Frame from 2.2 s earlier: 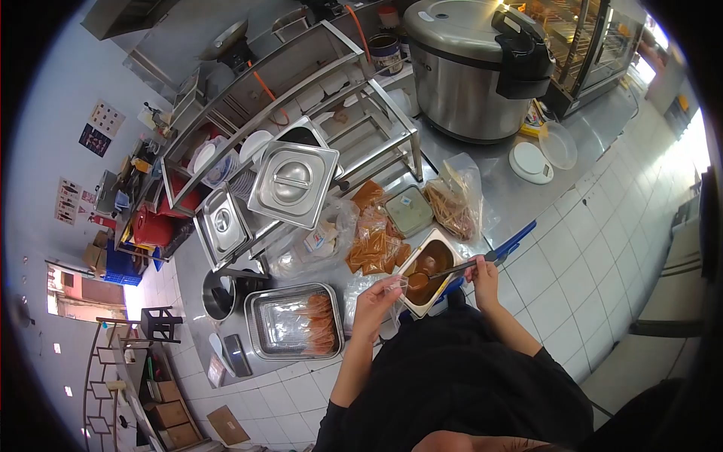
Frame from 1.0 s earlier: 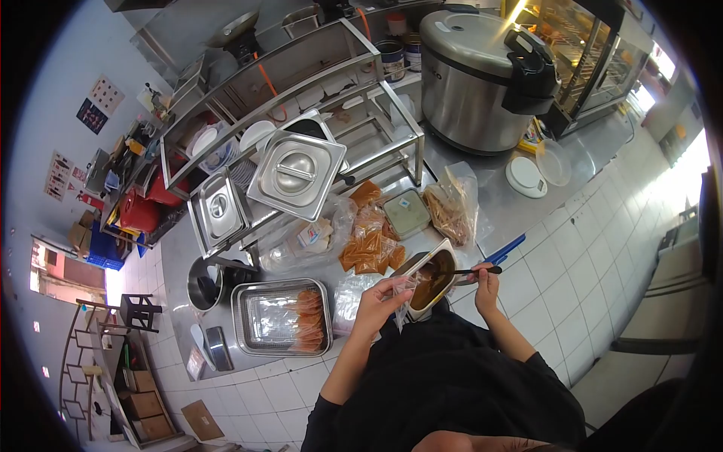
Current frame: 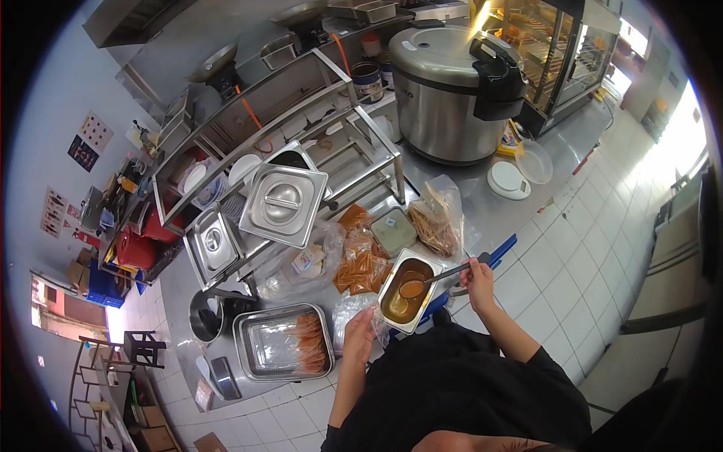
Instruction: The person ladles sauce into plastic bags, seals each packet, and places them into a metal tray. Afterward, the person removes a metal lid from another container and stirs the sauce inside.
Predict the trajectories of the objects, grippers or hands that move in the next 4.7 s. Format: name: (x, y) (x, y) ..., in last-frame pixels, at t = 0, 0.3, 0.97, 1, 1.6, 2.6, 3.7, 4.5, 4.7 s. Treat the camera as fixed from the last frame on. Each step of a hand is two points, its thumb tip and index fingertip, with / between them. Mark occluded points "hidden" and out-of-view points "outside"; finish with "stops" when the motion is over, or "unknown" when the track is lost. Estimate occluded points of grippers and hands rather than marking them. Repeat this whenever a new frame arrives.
black ladle: (443, 275) (442, 264) (446, 248) (447, 248) (457, 251) (466, 292) (411, 280) (421, 264) (421, 264)
small clear plastic bag: (376, 323) (362, 311) (403, 293) (403, 293) (401, 292) (404, 299) (369, 308) (397, 305) (405, 304)
left hand: (369, 312)/(375, 305) (367, 310)/(358, 295) (412, 296)/(393, 276) (413, 295)/(393, 276) (412, 298)/(392, 279) (421, 300)/(402, 282) (375, 314)/(354, 287) (377, 297)/(380, 292) (389, 301)/(392, 294)
right hand: (474, 258)/(464, 264) (475, 243)/(466, 250) (484, 220)/(473, 229) (485, 220)/(474, 230) (497, 227)/(485, 235) (494, 298)/(487, 293) (424, 277)/(427, 251) (421, 306)/(420, 302) (421, 305)/(420, 299)

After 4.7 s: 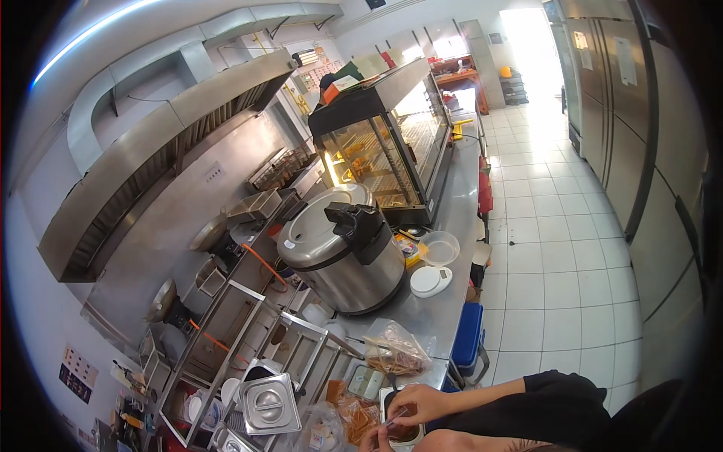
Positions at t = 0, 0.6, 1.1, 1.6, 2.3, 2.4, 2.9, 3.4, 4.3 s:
small clear plastic bag: (394, 425) (388, 436) (375, 451) (340, 416) hidden hidden hidden hidden hidden
small clear plastic bag: hidden hidden hidden hidden (362, 450) (361, 451) outside (381, 429) outside
left hand: (386, 430)/(387, 424) (386, 438)/(380, 432) outside/(353, 446) outside outside/(359, 451) outside outside outside outside
right hand: (397, 419)/(394, 416) (388, 437)/(387, 431) (377, 440)/(380, 434) (345, 412)/(342, 405) (360, 441)/(353, 437) (362, 443)/(353, 440) (364, 451)/(362, 445) (376, 423)/(376, 423) outside

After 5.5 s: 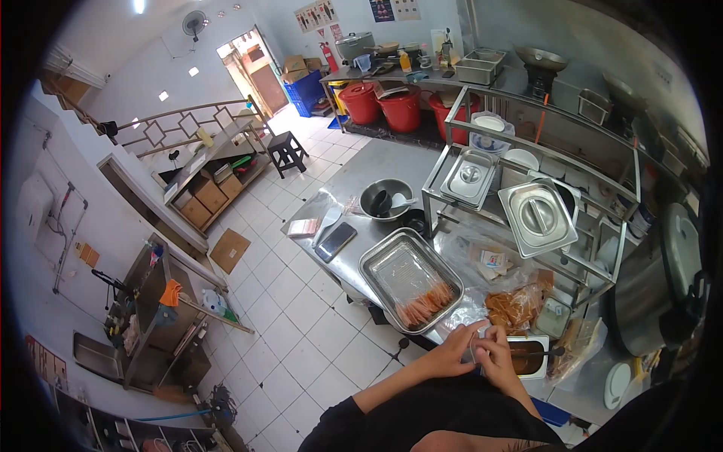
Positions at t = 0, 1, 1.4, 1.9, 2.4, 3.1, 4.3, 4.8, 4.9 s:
black ladle: (534, 354) (534, 354) (528, 354) (522, 380) (532, 384) (540, 380) (581, 372) (585, 376) (586, 377)
small clear plastic bag: (478, 342) (475, 344) (477, 351) (513, 346) (529, 354) (493, 344) (528, 363) stops
left hand: (477, 361)/(485, 323) (479, 356)/(486, 336) (486, 334)/(494, 339) (520, 349)/(523, 342) (534, 361)/(538, 352) (504, 324)/(509, 335) (527, 375)/(540, 346) stops
right hand: (479, 349)/(476, 341) (565, 357)/(583, 352) (547, 352)/(561, 351) (525, 385)/(531, 380) (540, 391)/(535, 386) (554, 389)/(547, 386) (603, 377)/(595, 376) (605, 382)/(595, 381) (604, 383)/(595, 383)

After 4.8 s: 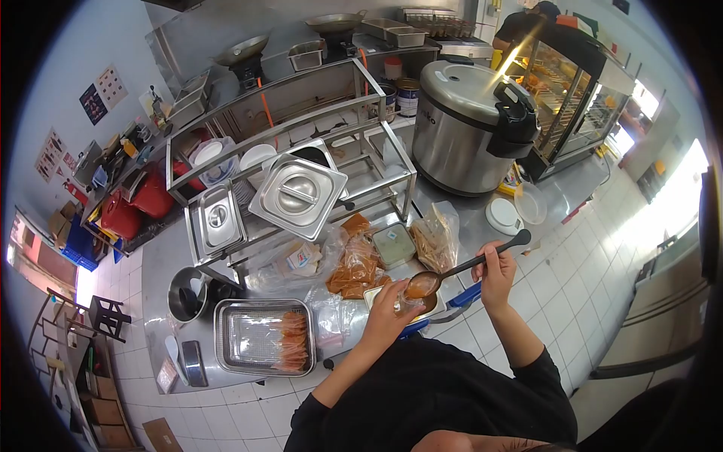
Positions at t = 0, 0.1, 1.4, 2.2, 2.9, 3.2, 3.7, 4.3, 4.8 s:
black ladle: (467, 264) (467, 265) (437, 310) (429, 284) stops
small clear plastic bag: (409, 304) (410, 303) (403, 304) (375, 299) (371, 309) (377, 307) (338, 255) hidden hidden
left hand: (424, 309)/(406, 283) (424, 309)/(407, 285) (421, 307)/(408, 283) (356, 291)/(375, 273) (370, 306)/(370, 304) (352, 300)/(355, 301) (341, 265)/(336, 259) (337, 322)/(334, 312) (338, 305)/(336, 306)
right hand: (491, 245)/(481, 254) (491, 247)/(483, 256) (450, 319)/(452, 316) (390, 293)/(387, 286) (377, 308)/(380, 300) (399, 301)/(403, 297) (420, 309)/(412, 302) (437, 298)/(396, 378) (415, 322)/(391, 396)

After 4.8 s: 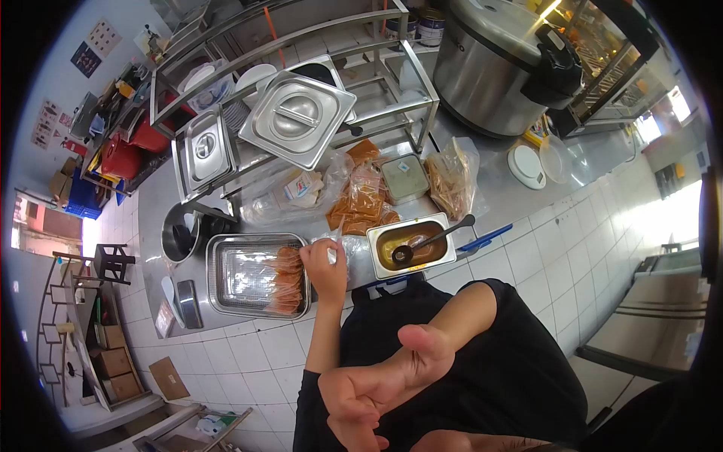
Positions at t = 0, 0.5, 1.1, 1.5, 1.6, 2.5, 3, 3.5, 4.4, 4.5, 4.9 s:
black ladle: (433, 238) (433, 238) (433, 238) (433, 238) (433, 238) (433, 238) (422, 259) (446, 258) (472, 255) (467, 256) (473, 243)
small rectangular steel sauce pan: (411, 245) (411, 245) (411, 245) (411, 245) (411, 245) (411, 245) (412, 249) (415, 248) (434, 259) (434, 259) (420, 250)
small clear plastic bag: (336, 245) (362, 279) (389, 283) (382, 287) (389, 299) (357, 283) (374, 247) (389, 234) (412, 256) (409, 256) (377, 247)
left hand: (336, 245)/(334, 247) (339, 273)/(330, 285) (389, 303)/(380, 309) (380, 296)/(371, 270) (401, 317)/(391, 272) (372, 282)/(367, 263) (373, 226)/(385, 226) (399, 220)/(403, 218) (428, 244)/(424, 235) (423, 243)/(422, 235) (380, 233)/(384, 230)
right hand: (429, 310)/(385, 404) (377, 288)/(367, 283) (391, 302)/(396, 306) (399, 289)/(402, 283) (396, 300)/(393, 293) (463, 245)/(472, 235) (430, 269)/(417, 262) (440, 272)/(432, 262) (461, 252)/(450, 259) (462, 250)/(450, 254) (471, 237)/(458, 240)

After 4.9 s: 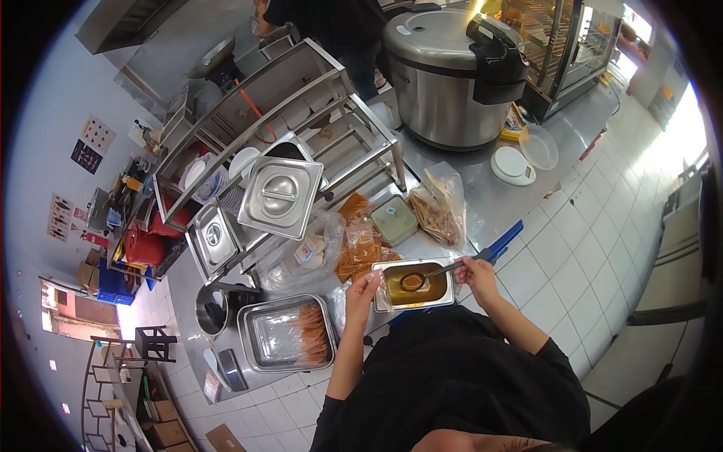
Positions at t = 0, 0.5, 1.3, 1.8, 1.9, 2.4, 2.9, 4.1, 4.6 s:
black ladle: (445, 269) (438, 269) (415, 265) (415, 265) (415, 265) (415, 265) (415, 265) (415, 265) (419, 270)
small clear plastic bag: (377, 290) (359, 292) (346, 248) (365, 268) (367, 271) (376, 324) (385, 335) (385, 330) (361, 316)
left hand: (376, 278)/(381, 273) (368, 285)/(344, 268) (359, 247)/(334, 235) (377, 274)/(345, 243) (379, 279)/(347, 246) (366, 312)/(376, 325) (387, 338)/(396, 348) (405, 338)/(382, 313) (348, 309)/(357, 303)
right hand: (466, 257)/(455, 263) (468, 253)/(458, 260) (450, 244)/(467, 224) (373, 263)/(372, 258) (377, 270)/(377, 269) (373, 321)/(377, 322) (390, 345)/(392, 342) (386, 328)/(392, 327) (439, 256)/(443, 250)

